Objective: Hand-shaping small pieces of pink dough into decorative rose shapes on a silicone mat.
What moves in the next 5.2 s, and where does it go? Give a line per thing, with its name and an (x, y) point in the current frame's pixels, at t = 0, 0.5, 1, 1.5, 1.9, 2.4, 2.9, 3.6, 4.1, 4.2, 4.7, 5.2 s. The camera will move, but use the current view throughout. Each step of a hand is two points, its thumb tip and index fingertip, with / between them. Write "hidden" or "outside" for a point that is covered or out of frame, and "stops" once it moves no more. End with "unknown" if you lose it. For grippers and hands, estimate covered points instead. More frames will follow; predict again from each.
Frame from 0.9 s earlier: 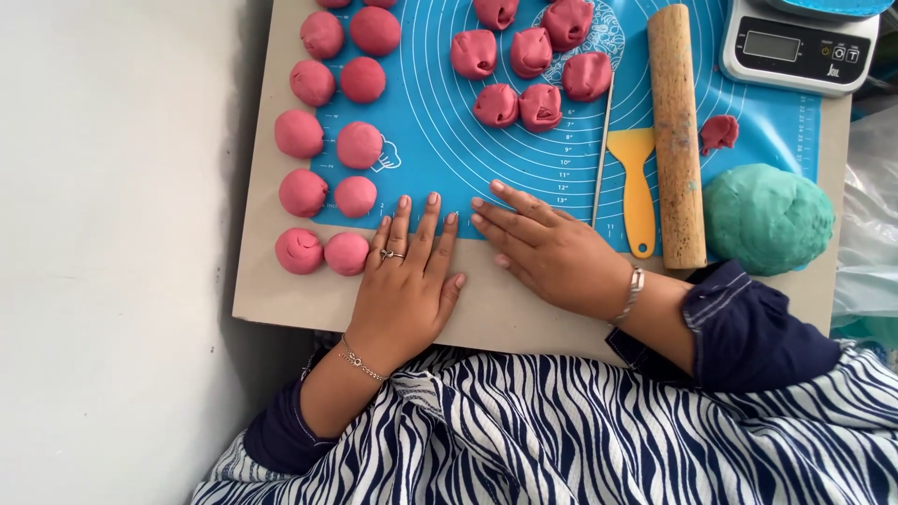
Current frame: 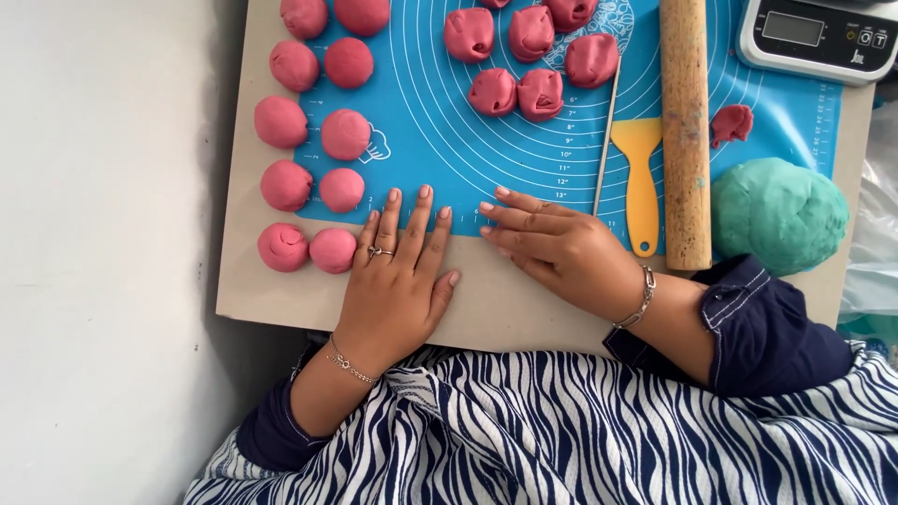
smooth pink dough ball: hidden (504, 246) hidden hidden hidden hidden hidden hidden hidden hidden (530, 268) (458, 1)
right hand: (498, 247)/(481, 235) (501, 245)/(479, 219) (483, 250)/(461, 218) (483, 256)/(455, 226) (498, 252)/(481, 206) (490, 251)/(474, 209) (494, 246)/(477, 204) (504, 277)/(473, 255) (507, 280)/(471, 260) (517, 273)/(482, 245) (531, 282)/(514, 259) (447, 45)/outside

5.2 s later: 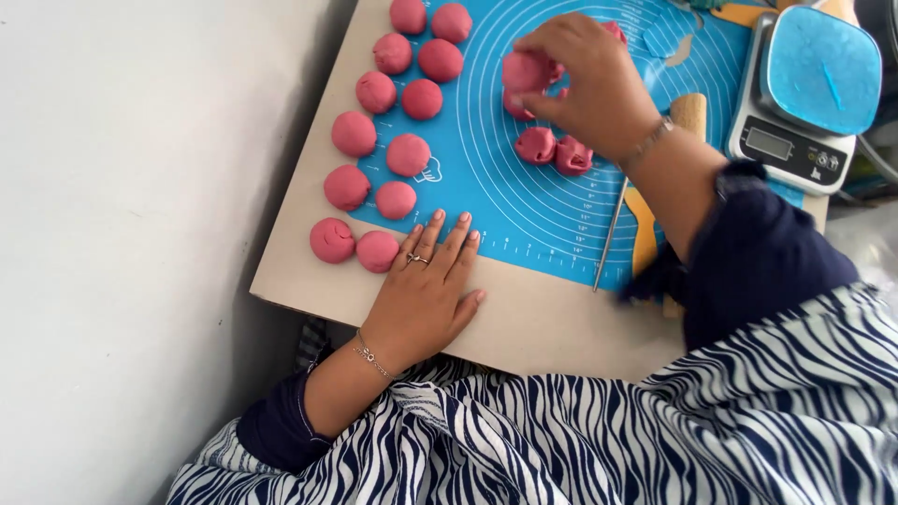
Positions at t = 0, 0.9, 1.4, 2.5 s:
smooth pink dough ball: (525, 72) (495, 44) stops
creased pink dough lump: (519, 102) (519, 102) (523, 110) (611, 276)
left hand: (483, 290)/(477, 233) (483, 287)/(479, 232) (484, 288)/(481, 235) (592, 246)/(617, 250)
right hand: (511, 102)/(518, 50) (551, 30)/(533, 22) (525, 122)/(512, 103) (612, 270)/(594, 249)

